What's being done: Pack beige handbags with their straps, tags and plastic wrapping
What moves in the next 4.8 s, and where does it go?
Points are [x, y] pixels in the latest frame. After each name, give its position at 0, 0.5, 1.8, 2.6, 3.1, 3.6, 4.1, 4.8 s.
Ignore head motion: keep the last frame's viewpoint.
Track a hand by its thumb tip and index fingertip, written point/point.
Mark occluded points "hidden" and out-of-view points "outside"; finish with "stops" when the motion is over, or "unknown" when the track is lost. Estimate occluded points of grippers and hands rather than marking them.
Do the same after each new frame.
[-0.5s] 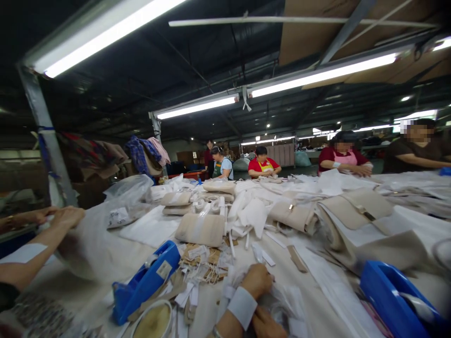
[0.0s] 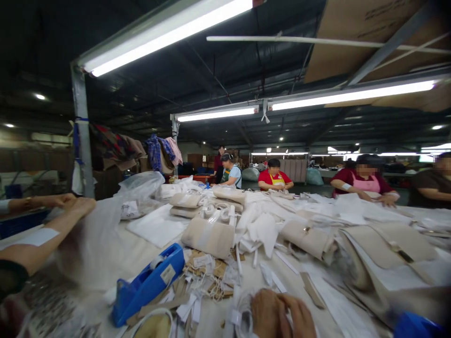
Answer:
beige handbag with coiled wrapped straps: [247, 321] outside hidden hidden [278, 337] stops
brown hang tag with white string: hidden hidden [237, 265] [217, 243] [281, 301] [288, 303] [288, 300] [301, 283]
left hand: [278, 301]/[279, 306] [288, 308]/[282, 305] unknown
right hand: [283, 306]/[275, 293] [271, 293]/[263, 287] [239, 268]/[232, 269] [220, 234]/[222, 238] [276, 282]/[285, 292] [281, 286]/[284, 294] [277, 292]/[283, 299] [287, 294]/[295, 296]

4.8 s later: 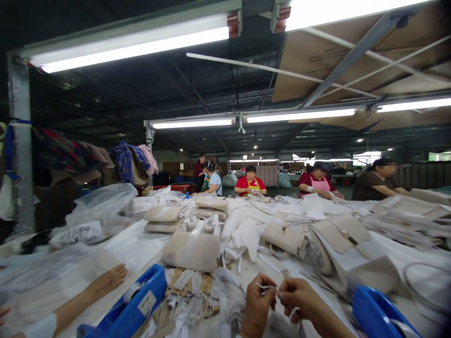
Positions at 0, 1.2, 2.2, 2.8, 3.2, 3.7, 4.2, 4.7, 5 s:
brown hang tag with white string: [286, 282] [285, 293] outside [270, 278] [279, 312] [286, 290] [302, 301] [271, 302] [266, 295]
left hand: [277, 288]/[274, 290] [282, 294]/[277, 297] [265, 279]/[263, 281] [255, 274]/[256, 263] [257, 277]/[255, 262] [253, 276]/[250, 260] [256, 274]/[253, 269] [266, 307]/[269, 308] [264, 305]/[265, 294]
right hand: [275, 295]/[282, 295] [284, 290]/[282, 289] [275, 283]/[280, 285] [278, 272]/[283, 276] [273, 269]/[278, 277] [266, 283]/[270, 295] [279, 269]/[279, 273] [269, 296]/[276, 294] [269, 302]/[274, 303]

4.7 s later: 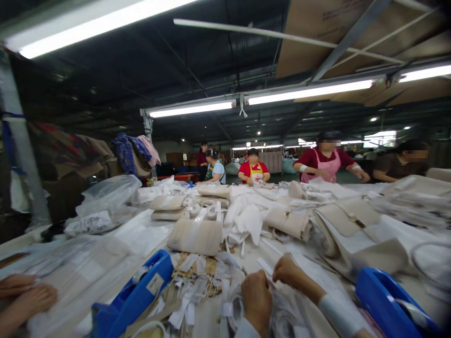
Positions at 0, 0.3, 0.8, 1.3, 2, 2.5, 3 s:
brown hang tag with white string: [271, 282] [266, 275] [268, 279] [266, 267] [267, 265] [263, 267] [263, 268]
left hand: [266, 286]/[269, 287] [265, 284]/[265, 274] [259, 279]/[262, 272] [258, 265]/[253, 261] [257, 261]/[249, 253] [254, 263]/[248, 249] [263, 266]/[264, 266]
right hand: [270, 275]/[276, 274] [270, 281]/[274, 282] [271, 281]/[272, 282] [277, 267]/[274, 260] [268, 269]/[276, 272] [265, 273]/[272, 275] [270, 277]/[270, 271]

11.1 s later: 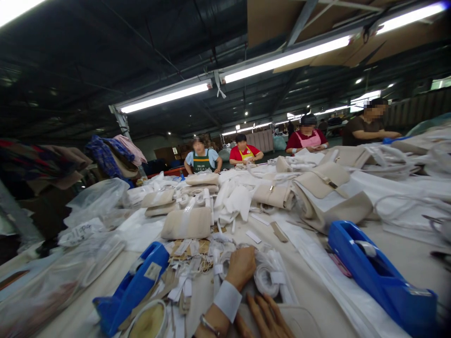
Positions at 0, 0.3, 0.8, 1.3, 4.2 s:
beige handbag with coiled wrapped straps: [268, 308] [269, 307] [265, 295] [265, 300] [264, 301]
left hand: [250, 254]/[253, 256] [250, 247]/[253, 250] [251, 241]/[251, 246] [251, 240]/[251, 246] [252, 243]/[254, 248]
right hand: [247, 327]/[236, 311] [246, 319]/[237, 297] unknown

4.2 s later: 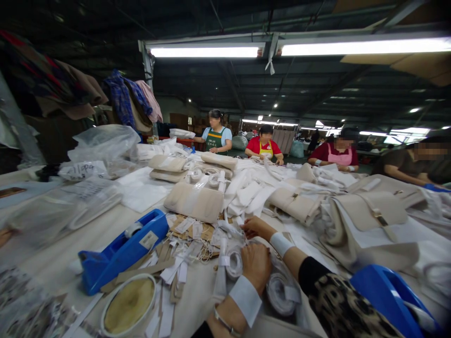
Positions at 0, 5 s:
beige handbag with coiled wrapped straps: [268, 321] [278, 336]
left hand: [267, 250]/[266, 256] [261, 257]/[267, 257]
right hand: [240, 226]/[243, 227] [307, 289]/[305, 299]

